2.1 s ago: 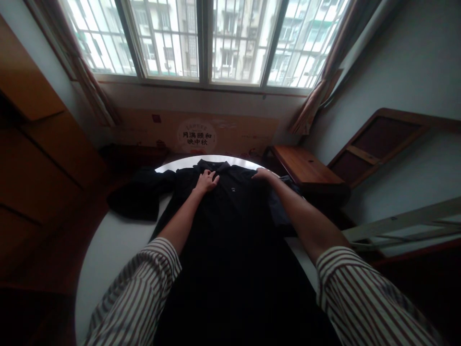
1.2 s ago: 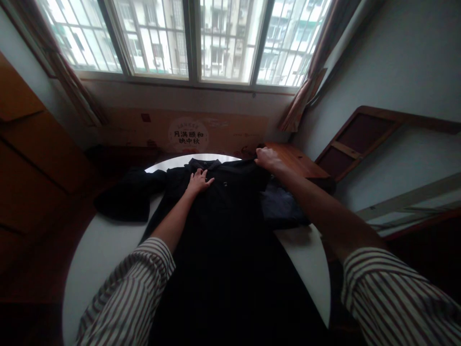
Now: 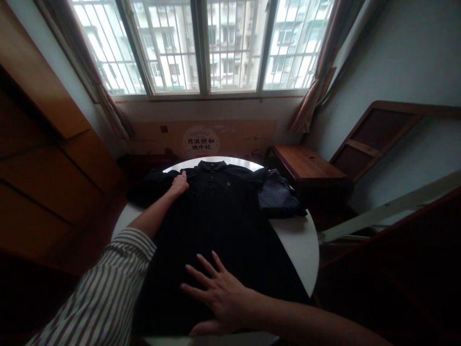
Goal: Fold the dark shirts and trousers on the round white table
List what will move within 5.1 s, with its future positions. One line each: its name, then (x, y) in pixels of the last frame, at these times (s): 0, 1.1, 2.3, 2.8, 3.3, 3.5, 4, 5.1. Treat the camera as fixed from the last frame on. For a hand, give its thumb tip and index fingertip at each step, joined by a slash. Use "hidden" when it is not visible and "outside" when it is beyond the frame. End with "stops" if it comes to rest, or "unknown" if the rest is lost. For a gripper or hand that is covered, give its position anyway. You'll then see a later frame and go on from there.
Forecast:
black polo shirt: (215, 235) (215, 227) (211, 236) (215, 232) (215, 228) (216, 227) (218, 227) (214, 235)
left hand: (186, 185)/(185, 175) (175, 171)/(165, 164) (201, 187)/(197, 179) stops
right hand: (196, 338)/(181, 287) (181, 275)/(190, 266) (225, 198)/(225, 200) (253, 174)/(260, 173) unknown

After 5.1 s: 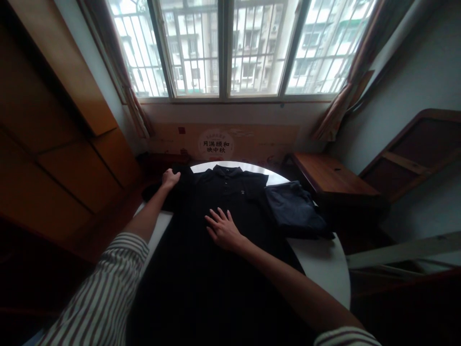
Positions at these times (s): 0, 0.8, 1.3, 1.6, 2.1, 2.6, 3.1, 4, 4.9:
black polo shirt: (223, 245) (224, 242) (224, 240) (224, 240) (225, 251) (225, 251) (225, 251) (224, 246) (225, 255)
left hand: (179, 174)/(174, 173) (202, 173)/(199, 173) unknown

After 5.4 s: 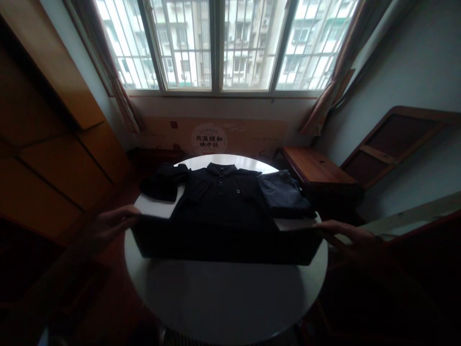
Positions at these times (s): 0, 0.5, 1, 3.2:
black polo shirt: (223, 219) (224, 191) (224, 194) (223, 238)
left hand: (134, 220)/(138, 221) (187, 155)/(184, 158) (193, 161)/(190, 162) (199, 189)/(201, 187)
right hand: (322, 235)/(311, 231) (265, 157)/(266, 154) (252, 163)/(254, 158) unknown

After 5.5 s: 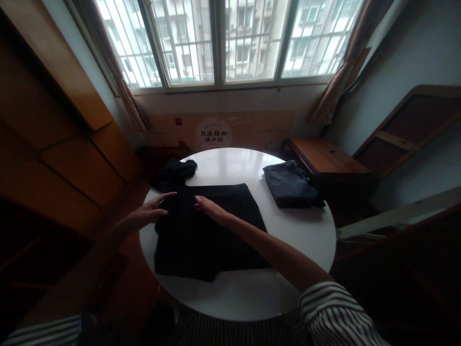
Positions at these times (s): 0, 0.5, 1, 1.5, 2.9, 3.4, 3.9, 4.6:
black polo shirt: (209, 233) (231, 217) (234, 222) (235, 220) (235, 227) stops
left hand: (174, 210)/(180, 192) (262, 244)/(268, 217) (243, 273)/(244, 251) (246, 281)/(278, 288) (199, 272)/(212, 263) (238, 203)/(245, 199) (250, 190)/(249, 184) (219, 222)/(210, 201)
right hand: (196, 198)/(192, 198) (234, 190)/(232, 191) (240, 189)/(238, 189) (269, 229)/(260, 201) (267, 251)/(262, 228) (231, 228)/(225, 217) (228, 295)/(215, 258) (252, 221)/(256, 217)

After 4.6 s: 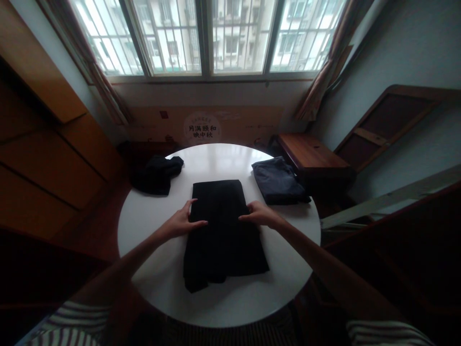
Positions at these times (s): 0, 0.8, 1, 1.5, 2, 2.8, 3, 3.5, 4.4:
black polo shirt: (222, 229) (228, 231) (227, 209) (226, 207) (226, 208) (225, 211) (223, 214) (218, 219) (275, 178)
left hand: (207, 222)/(198, 200) (192, 217)/(190, 203) (205, 187)/(198, 181) (205, 201)/(198, 188) (213, 218)/(216, 201) (213, 199)/(210, 195) (206, 206)/(208, 197) (197, 209)/(199, 193) (274, 158)/(280, 147)
right hand: (240, 219)/(245, 215) (264, 206)/(274, 186) (248, 185)/(260, 174) (245, 193)/(256, 177) (234, 202)/(233, 190) (240, 198)/(241, 184) (236, 197)/(239, 182) (240, 207)/(242, 200) (290, 186)/(301, 187)

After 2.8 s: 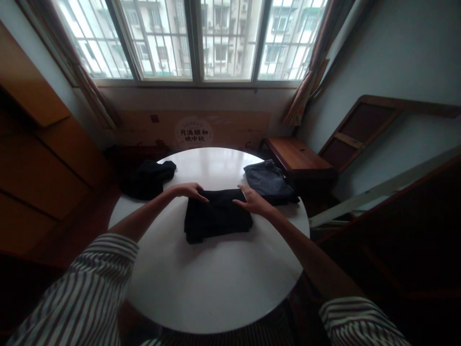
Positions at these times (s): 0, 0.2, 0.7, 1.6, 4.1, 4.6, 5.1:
black polo shirt: (218, 214) (217, 217) (212, 222) (265, 181) stops
crumpled black garment: (147, 179) (147, 179) (147, 179) (147, 179) (219, 203) (202, 203) (206, 206)
left hand: (206, 203)/(203, 198) (199, 210)/(201, 201) (191, 213)/(193, 198) (264, 161)/(269, 151) (205, 209)/(207, 196) (171, 170)/(180, 177) (175, 176)/(177, 175)
right hand: (233, 201)/(233, 187) (229, 200)/(232, 185) (233, 209)/(235, 202) (280, 188)/(290, 188) (231, 196)/(229, 193) (227, 200)/(225, 186) unknown

